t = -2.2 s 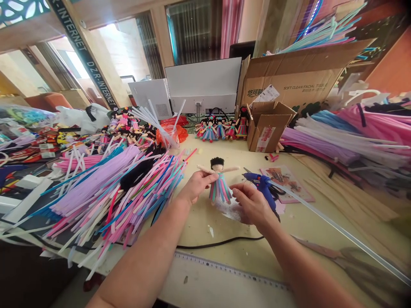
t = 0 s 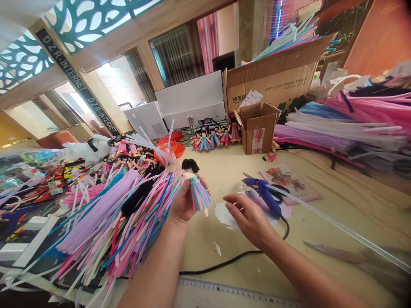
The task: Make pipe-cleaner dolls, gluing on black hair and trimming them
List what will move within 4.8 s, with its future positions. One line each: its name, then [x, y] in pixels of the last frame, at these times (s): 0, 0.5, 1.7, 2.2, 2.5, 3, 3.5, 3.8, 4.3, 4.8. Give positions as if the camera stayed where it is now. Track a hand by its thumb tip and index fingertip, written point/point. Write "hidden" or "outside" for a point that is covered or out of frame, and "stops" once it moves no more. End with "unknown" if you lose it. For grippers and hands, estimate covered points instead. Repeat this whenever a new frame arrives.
pipe-cleaner doll with black hair and blue-pink skirt: [196, 186] [207, 186] [199, 190] [199, 197] [206, 199] [222, 205] [228, 200] [229, 199] [230, 199] [216, 190]
left hand: [191, 177]/[198, 178] [208, 181]/[208, 180] [196, 182]/[206, 172] [198, 185]/[212, 173] [203, 188]/[218, 178] [225, 196]/[226, 189] [227, 199]/[230, 191] [230, 199]/[231, 190] [232, 201]/[228, 190] [214, 187]/[216, 181]
right hand: [229, 202]/[225, 202] [228, 202]/[224, 201] [232, 198]/[230, 194] [233, 198]/[228, 198] [235, 199]/[229, 198] [227, 205]/[232, 208] [233, 199]/[237, 204] [238, 197]/[241, 203] [235, 197]/[239, 202] unknown

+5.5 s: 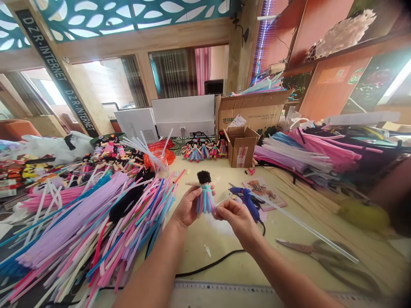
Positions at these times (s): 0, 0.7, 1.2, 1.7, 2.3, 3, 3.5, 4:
pipe-cleaner doll with black hair and blue-pink skirt: [205, 192] [200, 189] [204, 193] [210, 195] [214, 198] stops
left hand: [204, 188]/[207, 185] [197, 187]/[201, 183] [201, 188]/[206, 185] [209, 194]/[208, 188] [208, 191]/[209, 191] [209, 190]/[211, 188] stops
right hand: [216, 206]/[219, 214] [232, 120]/[234, 113] [216, 177]/[213, 178] [212, 188]/[213, 186] [216, 187]/[216, 189] [233, 207]/[234, 211] [225, 193]/[226, 197] [221, 191]/[221, 194]

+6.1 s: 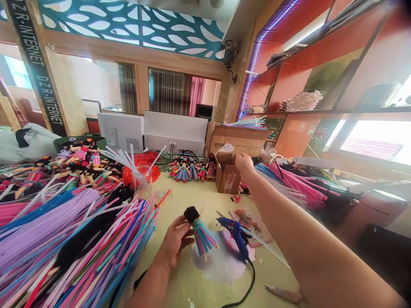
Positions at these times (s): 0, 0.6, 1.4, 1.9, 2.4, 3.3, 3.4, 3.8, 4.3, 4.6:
pipe-cleaner doll with black hair and blue-pink skirt: [199, 229] [199, 229] [202, 231] [205, 234] [210, 236] [212, 229] [209, 229] [205, 230] stops
left hand: [194, 221]/[192, 216] [192, 218]/[191, 216] [200, 224]/[197, 216] [204, 226]/[202, 219] [209, 231]/[208, 221] [192, 214]/[197, 223] [196, 216]/[201, 226] [204, 223]/[202, 219] stops

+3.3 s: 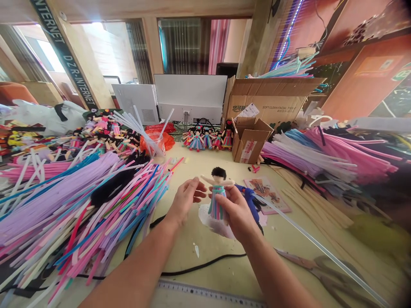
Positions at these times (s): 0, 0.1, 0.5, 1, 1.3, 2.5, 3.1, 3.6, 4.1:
pipe-cleaner doll with black hair and blue-pink skirt: [218, 192] [215, 192] [212, 193] [212, 192] [211, 193] [203, 190] [201, 171] [235, 156] [213, 180]
left hand: [198, 177]/[205, 186] [203, 179]/[209, 190] [210, 186]/[210, 183] [212, 186]/[208, 184] [212, 186]/[210, 184] [206, 187]/[205, 186] [205, 171]/[201, 169] [244, 155]/[237, 152] [218, 177]/[213, 176]
right hand: [216, 194]/[218, 186] [217, 193]/[217, 189] [214, 192]/[218, 186] [215, 192]/[215, 187] [214, 193]/[214, 188] [211, 196]/[208, 193] [213, 214]/[208, 209] [208, 228]/[205, 231] [207, 227]/[204, 228]

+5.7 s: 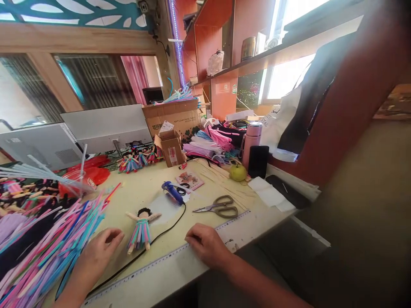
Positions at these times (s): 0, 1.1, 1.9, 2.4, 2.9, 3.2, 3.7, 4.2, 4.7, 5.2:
short beige pipe-cleaner piece: hidden hidden [76, 280] [77, 270] [64, 276] [61, 281] [153, 274] [152, 254] [215, 220] [196, 165]
bunch of long beige pipe cleaners: [218, 177] [218, 177] [218, 177] [218, 177] [218, 177] [218, 177] [218, 177] [218, 177] [215, 167] [195, 162]
left hand: [123, 233]/[121, 235] [87, 253]/[94, 248] [76, 246]/[83, 242] [81, 250]/[77, 259] [72, 251]/[70, 248] [76, 255]/[79, 246] [148, 276]/[150, 275] [154, 254]/[152, 264] [218, 218]/[215, 226] [208, 165]/[202, 168]

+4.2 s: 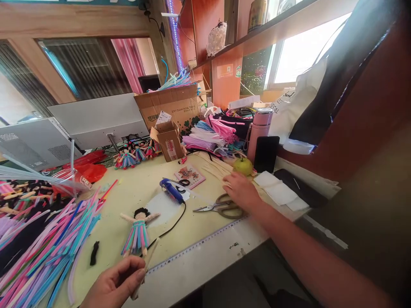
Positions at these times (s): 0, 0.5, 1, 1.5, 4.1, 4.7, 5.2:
short beige pipe-cleaner piece: [147, 264] [217, 229] [193, 164] [195, 160] hidden [138, 250] [117, 265]
bunch of long beige pipe cleaners: [220, 171] [218, 160] [196, 155] [201, 161] [219, 170] stops
left hand: [148, 266]/[148, 274] [222, 231]/[217, 238] [209, 164]/[201, 166] [203, 164]/[196, 167] unknown
right hand: [223, 188]/[223, 187] [231, 169]/[232, 172] [217, 170]/[219, 177] [216, 170]/[217, 174] [246, 175]/[246, 179] [201, 220]/[193, 217] [136, 248]/[136, 251]

